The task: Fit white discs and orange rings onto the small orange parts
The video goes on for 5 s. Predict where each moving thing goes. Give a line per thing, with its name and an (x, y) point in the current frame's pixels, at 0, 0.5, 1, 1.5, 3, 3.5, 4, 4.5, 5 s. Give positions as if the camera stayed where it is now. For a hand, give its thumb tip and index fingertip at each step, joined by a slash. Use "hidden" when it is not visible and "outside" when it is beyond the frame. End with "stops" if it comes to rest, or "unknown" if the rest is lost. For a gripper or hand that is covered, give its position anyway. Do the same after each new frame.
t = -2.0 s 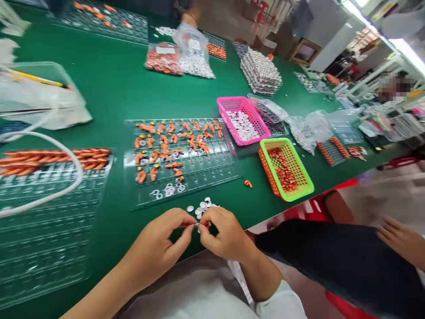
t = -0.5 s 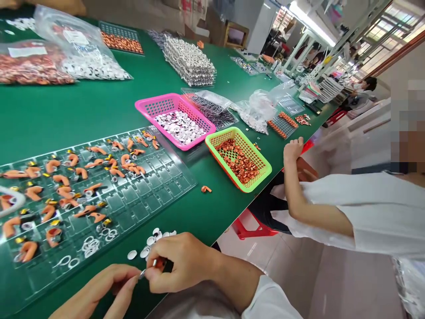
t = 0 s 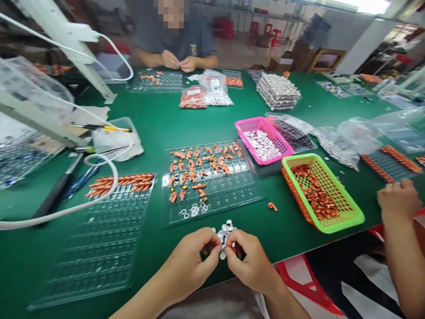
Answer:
small orange part with yellow tip: (232, 246) (237, 229) (232, 231) (262, 235) hidden hidden (267, 234) stops
left hand: (218, 245)/(219, 256) (200, 244)/(208, 232) (212, 260)/(217, 229) (219, 233)/(230, 228) (327, 211)/(329, 206) (324, 213)/(324, 207) (332, 196)/(327, 189) (338, 176)/(329, 179) (328, 175)/(329, 181)
right hand: (229, 251)/(230, 256) (235, 225)/(233, 231) (229, 228)/(228, 233) (261, 234)/(257, 240) (264, 240)/(260, 233) (265, 237)/(260, 229) (265, 236)/(263, 238) (266, 236)/(264, 239) (267, 237)/(265, 242)

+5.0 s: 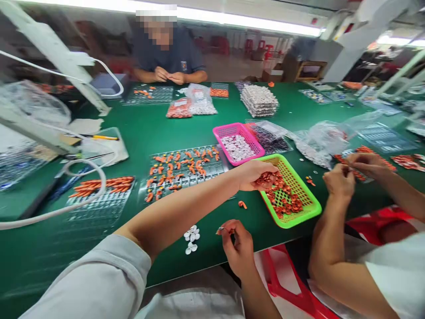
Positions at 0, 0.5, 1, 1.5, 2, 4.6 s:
small orange part with yellow tip: (226, 230) (225, 235) (224, 234) (213, 232) (206, 226) (202, 243)
handful of orange rings: (267, 181) (148, 238) (160, 238) (170, 238) (166, 239) (161, 236)
left hand: (278, 171)/(277, 176) (156, 213)/(156, 221) (164, 230)/(168, 230) (166, 235)/(170, 225) (141, 239)/(162, 226) unknown
right hand: (225, 230)/(223, 235) (223, 235)/(222, 241) (221, 234)/(221, 238) (210, 231)/(210, 236) (204, 226)/(204, 230) (196, 249)/(197, 248)

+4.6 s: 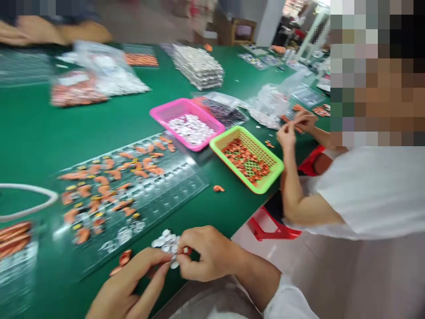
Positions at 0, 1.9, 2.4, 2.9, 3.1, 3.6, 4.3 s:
small orange part with yellow tip: (185, 252) (158, 289) outside outside outside (177, 281) (170, 259)

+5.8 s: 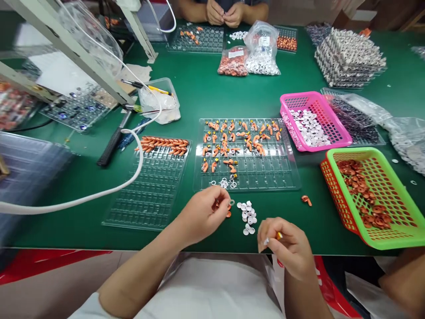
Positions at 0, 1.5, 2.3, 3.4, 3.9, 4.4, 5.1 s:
small orange part with yellow tip: (274, 237) (274, 232) (272, 232) (260, 235) (259, 224) stops
small white ring disc: (232, 202) hidden (243, 206) (250, 212) (248, 221) (251, 221) hidden
left hand: (227, 201)/(226, 207) (240, 203)/(239, 208) (241, 204)/(242, 208) (247, 222)/(258, 214) (250, 227)/(251, 221) (249, 225)/(256, 222) (248, 223)/(258, 226)
right hand: (266, 236)/(268, 244) (269, 231)/(270, 239) (269, 229)/(270, 236) (257, 237)/(254, 241) (257, 224)/(257, 232) stops

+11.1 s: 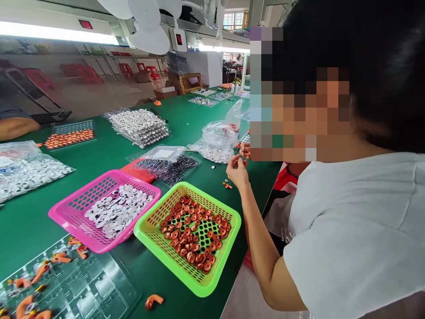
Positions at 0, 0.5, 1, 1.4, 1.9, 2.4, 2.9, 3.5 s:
right hand: (224, 173)/(235, 161) (229, 181)/(224, 177) outside outside unknown

